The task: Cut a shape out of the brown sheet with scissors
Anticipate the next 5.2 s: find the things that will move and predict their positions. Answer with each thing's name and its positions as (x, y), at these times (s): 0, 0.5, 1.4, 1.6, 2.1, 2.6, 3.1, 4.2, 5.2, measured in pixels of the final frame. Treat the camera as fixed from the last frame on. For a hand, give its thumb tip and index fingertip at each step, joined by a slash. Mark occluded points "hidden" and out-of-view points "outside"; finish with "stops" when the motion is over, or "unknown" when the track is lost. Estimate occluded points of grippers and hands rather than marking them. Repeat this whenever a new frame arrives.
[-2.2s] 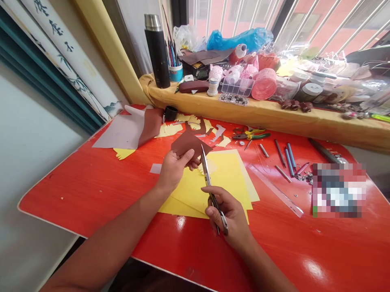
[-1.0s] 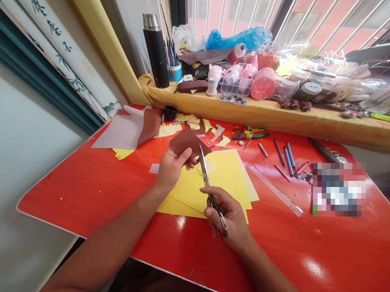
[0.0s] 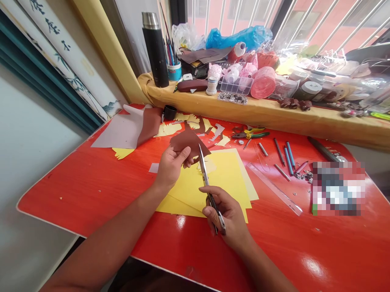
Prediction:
left hand: (192, 147)/(190, 152) (199, 150)/(195, 158) (194, 146)/(188, 152) (192, 144)/(190, 155) (198, 151)/(192, 158) (197, 151)/(192, 158) (197, 151)/(191, 157) (197, 152)/(191, 159) (198, 153)/(194, 159)

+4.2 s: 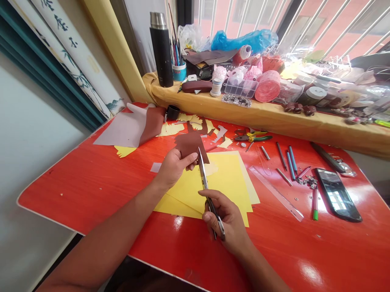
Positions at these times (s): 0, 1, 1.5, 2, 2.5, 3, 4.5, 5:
left hand: (200, 153)/(194, 160) (201, 154)/(197, 160) (202, 156)/(197, 160) (203, 157)/(196, 157) (203, 158)/(197, 156) (204, 158)/(200, 159) (207, 161)/(199, 166) (208, 161)/(199, 163)

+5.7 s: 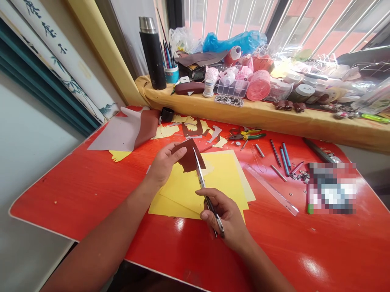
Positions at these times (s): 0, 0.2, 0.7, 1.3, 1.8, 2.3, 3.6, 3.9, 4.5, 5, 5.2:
left hand: (187, 147)/(186, 147) (193, 153)/(191, 150) (195, 154)/(194, 156) stops

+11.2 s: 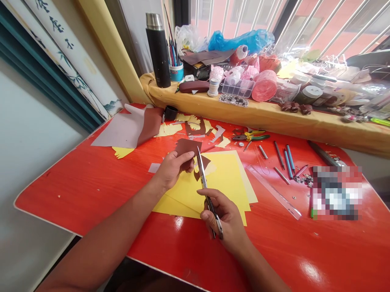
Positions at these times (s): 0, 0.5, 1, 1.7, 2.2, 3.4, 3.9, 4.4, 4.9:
metal scissors with black handles: (207, 193) (205, 193) (205, 193) (205, 194) (205, 194) (203, 195) (202, 196) (200, 197) (199, 198)
left hand: (197, 152)/(190, 163) (196, 153)/(187, 166) (194, 151)/(185, 158) (195, 150)/(190, 154) (196, 152)/(193, 154) (193, 152)/(188, 154) (191, 154)/(184, 156) (190, 156)/(184, 159) (188, 159)/(180, 160)
right hand: (198, 208)/(195, 195) (198, 210)/(194, 195) (198, 209)/(194, 196) (197, 209)/(194, 196) (199, 210)/(194, 196) (196, 212)/(192, 199) (195, 213)/(191, 200) (193, 215)/(190, 202) (192, 216)/(188, 203)

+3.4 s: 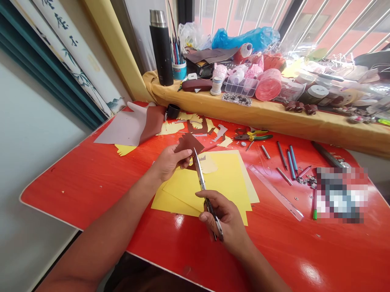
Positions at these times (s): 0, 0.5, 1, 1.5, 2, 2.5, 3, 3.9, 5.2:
metal scissors with black handles: (205, 194) (203, 195) (202, 196) (201, 197) (201, 197) (201, 197) (201, 197) (222, 185) (208, 193)
small brown sheet: (190, 146) (188, 147) (187, 148) (185, 149) (185, 149) (186, 150) (186, 150) (195, 156) (194, 153)
left hand: (195, 151)/(190, 152) (193, 152)/(186, 154) (192, 155)/(186, 157) (190, 158)/(182, 159) (190, 158)/(183, 159) (190, 159)/(183, 160) (191, 159)/(183, 161) (202, 156)/(198, 152) (196, 148)/(193, 142)
right hand: (197, 211)/(193, 197) (196, 211)/(192, 199) (194, 214)/(191, 200) (194, 215)/(190, 201) (193, 214)/(191, 202) (193, 213)/(191, 201) (192, 213)/(190, 201) (213, 188)/(210, 184) (204, 210)/(197, 197)

